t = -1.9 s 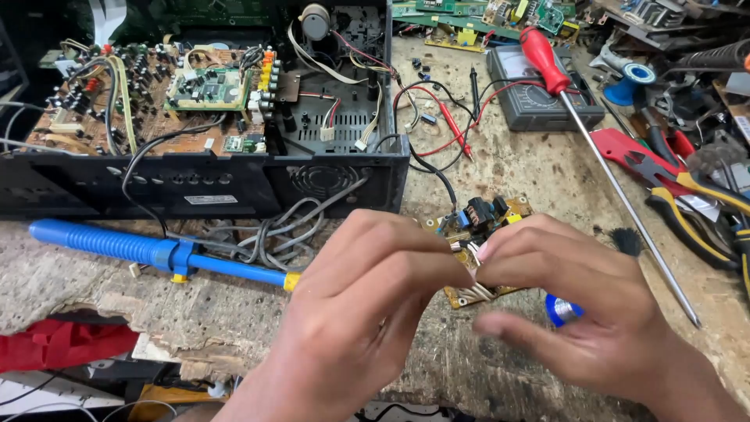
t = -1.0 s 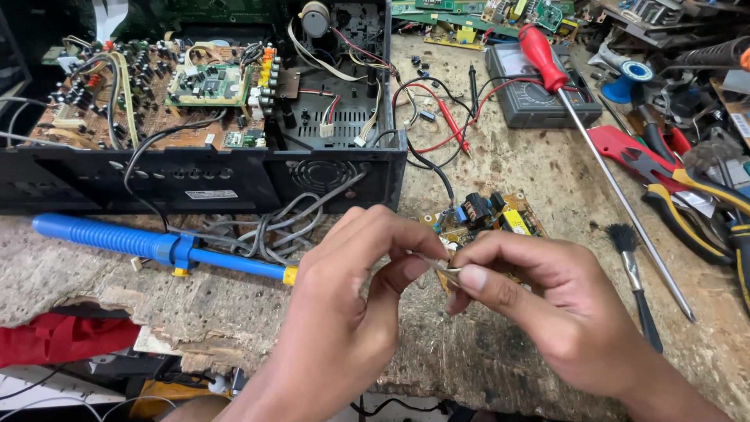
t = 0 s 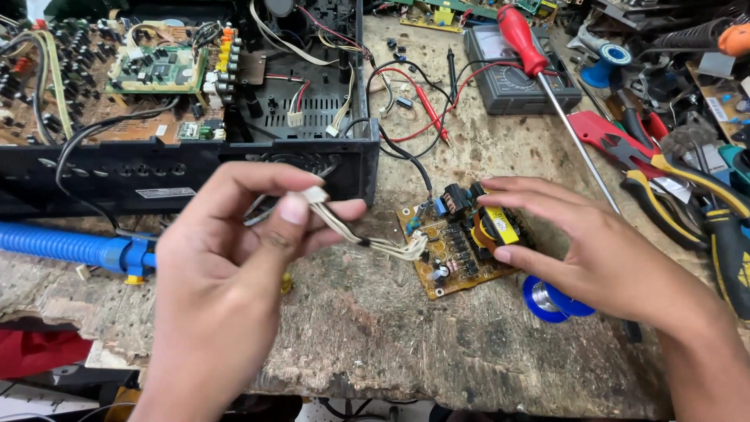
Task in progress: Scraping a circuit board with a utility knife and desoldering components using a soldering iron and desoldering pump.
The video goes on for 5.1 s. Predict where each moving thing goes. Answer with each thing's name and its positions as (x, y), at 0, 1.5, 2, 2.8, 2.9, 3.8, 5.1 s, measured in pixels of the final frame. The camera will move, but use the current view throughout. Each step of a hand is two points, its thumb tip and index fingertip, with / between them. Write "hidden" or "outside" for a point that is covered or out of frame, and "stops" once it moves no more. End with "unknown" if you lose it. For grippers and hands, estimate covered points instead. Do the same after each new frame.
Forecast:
small circuit board with yellow transformer and white cable: (471, 240) (476, 239) (495, 257) (490, 253) (493, 252) (488, 249) (449, 251)
red utility knife: (623, 148) (623, 148) (623, 148) (623, 148) (623, 148) (623, 148) (643, 194)
pliers with yellow and black handles: (666, 184) (666, 184) (666, 184) (666, 184) (666, 184) (680, 190) hidden
left hand: (302, 201)/(314, 192) (363, 222)/(364, 173) (433, 304)/(454, 259) (409, 274)/(431, 260) (403, 277)/(433, 252) (426, 293)/(420, 281) (409, 298)/(400, 266)
right hand: (501, 259)/(477, 207) (499, 254)/(476, 199) (519, 239)/(492, 206) (502, 289)/(483, 208) (515, 302)/(493, 189) (637, 150)/(638, 144) (609, 169)/(631, 155)

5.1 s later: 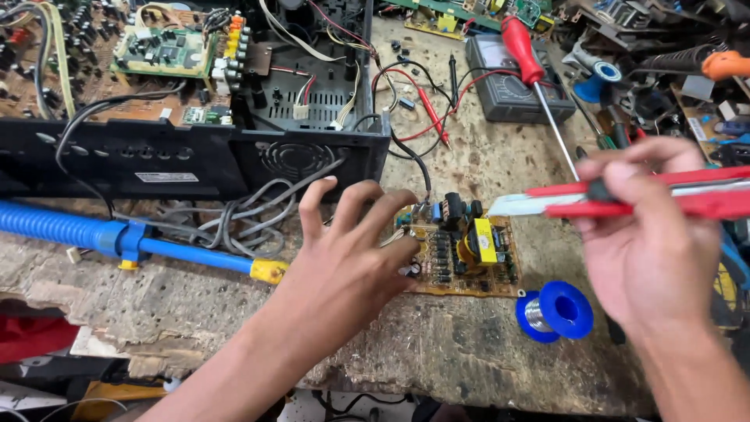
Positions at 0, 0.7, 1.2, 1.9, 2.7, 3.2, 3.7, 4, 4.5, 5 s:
red utility knife: (650, 196) (525, 311) (524, 318) (515, 339) (505, 335) (527, 336) (542, 217) (531, 197) (503, 190) (516, 201)
left hand: (410, 293)/(403, 261) (383, 269)/(398, 265) (382, 265)/(402, 266) (390, 270)/(400, 269) (397, 270)/(400, 268) (401, 278)/(404, 266) (418, 278)/(404, 262) stops
right hand: (610, 175)/(632, 163) (474, 314)/(481, 300) (469, 308)/(490, 301) (461, 325)/(487, 317) (456, 329)/(481, 313) (473, 326)/(488, 313) (481, 250)/(515, 192) (466, 232)/(488, 199) (449, 231)/(462, 200) (454, 237)/(471, 204)

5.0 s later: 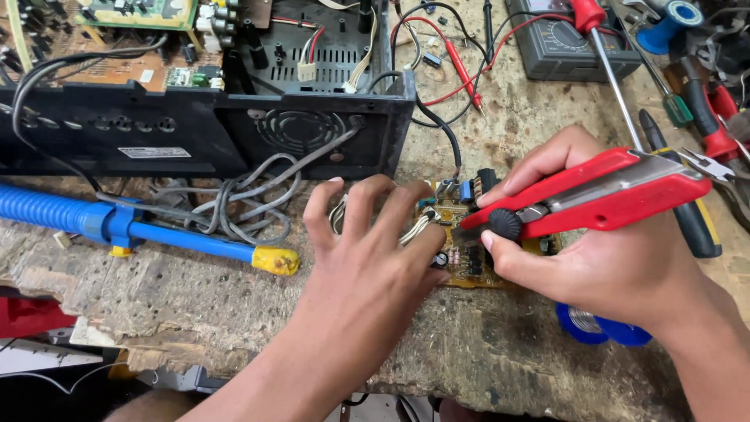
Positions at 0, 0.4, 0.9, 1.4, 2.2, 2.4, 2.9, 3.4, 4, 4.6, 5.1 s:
red utility knife: (586, 197) (628, 255) (608, 333) (615, 340) (612, 339) (610, 339) (615, 339) (611, 342) (613, 344) (610, 347) (615, 351)
left hand: (438, 281)/(430, 248) (438, 276)/(444, 256) (362, 289)/(435, 258) (372, 290)/(436, 262) (374, 290)/(440, 261) (366, 290)/(436, 257) (373, 288)/(434, 260) (370, 291)/(440, 258) (373, 290)/(440, 261) (380, 293)/(438, 260) (383, 292)/(443, 261)
right hand: (488, 232)/(513, 192) (522, 268)/(577, 213) (492, 316)/(529, 288) (498, 316)/(538, 298) (496, 317)/(533, 294) (497, 316)/(537, 293) (493, 320)/(538, 304) (496, 319)/(534, 296) (499, 324)/(539, 300) (496, 325)/(537, 301) (501, 328)/(539, 306)

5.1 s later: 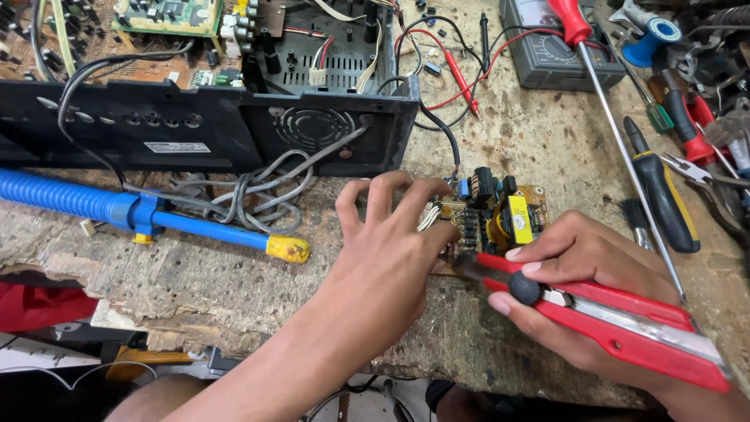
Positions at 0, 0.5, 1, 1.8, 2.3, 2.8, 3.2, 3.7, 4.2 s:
red utility knife: (595, 314) (596, 313) (660, 285) (610, 316) (594, 318) (595, 317) (590, 315) (593, 320) (593, 321)
left hand: (389, 276)/(444, 247) (385, 269)/(444, 244) (393, 258)/(436, 260) (398, 263)/(434, 254) (403, 263)/(437, 250) (397, 263)/(438, 249) (400, 266)/(436, 248) (394, 267)/(437, 249) (401, 261)/(441, 249)
right hand: (497, 300)/(530, 278) (493, 301)/(536, 285) (573, 278)/(623, 247) (505, 302)/(538, 272) (496, 301)/(525, 279) (498, 300)/(531, 282) stops

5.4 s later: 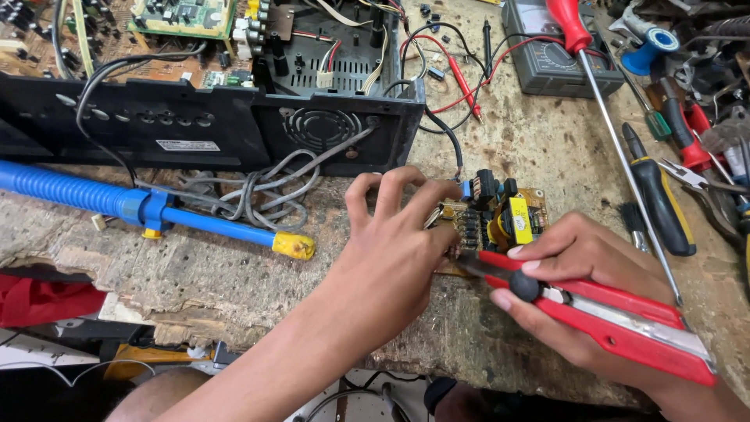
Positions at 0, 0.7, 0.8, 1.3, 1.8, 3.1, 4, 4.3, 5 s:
red utility knife: (592, 311) (598, 316) (593, 312) (687, 303) (614, 325) (623, 329) (628, 331) (626, 329) (666, 325)
left hand: (405, 262)/(441, 253) (406, 260)/(442, 254) (406, 260)/(444, 254) (440, 263)/(454, 244) (435, 263)/(457, 244) (436, 260)/(450, 253) (438, 264)/(446, 261) (413, 255)/(460, 243) (415, 257)/(457, 249)
right hand: (495, 296)/(533, 277) (497, 302)/(532, 284) (498, 298)/(535, 279) (545, 290)/(588, 256) (498, 310)/(531, 288) (502, 305)/(539, 286) (501, 307)/(538, 288) (503, 300)/(541, 286) (526, 292)/(569, 272)

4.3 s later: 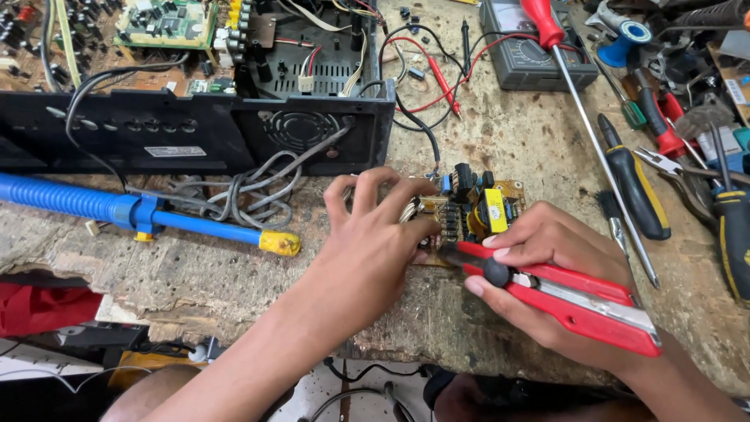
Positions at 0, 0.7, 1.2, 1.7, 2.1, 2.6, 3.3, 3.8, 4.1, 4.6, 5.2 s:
small circuit board with yellow transformer and white cable: (461, 220) (462, 221) (461, 221) (468, 218) (468, 218) (471, 216) (467, 214) (481, 199) (479, 208) (457, 216) (470, 195)
red utility knife: (553, 294) (588, 288) (635, 222) (670, 191) (646, 198) (647, 163) (641, 151) stops
left hand: (392, 247)/(436, 234) (394, 249)/(433, 239) (406, 255)/(427, 245) (429, 261)/(432, 239) (439, 260)/(428, 243) (406, 241)/(442, 232) (436, 245)/(430, 234) (444, 209)/(470, 174) (438, 197)/(439, 146) (420, 174)/(388, 80) (491, 298)/(393, 94)
right hand: (471, 284)/(504, 268) (492, 275)/(529, 253) (590, 228)/(608, 202) (614, 197)/(623, 152) (629, 210)/(628, 169) (648, 176)/(663, 128) (504, 225)/(490, 158) (538, 167)/(499, 145) (533, 177)/(491, 158) (520, 233)/(488, 190) (532, 238)/(525, 153)

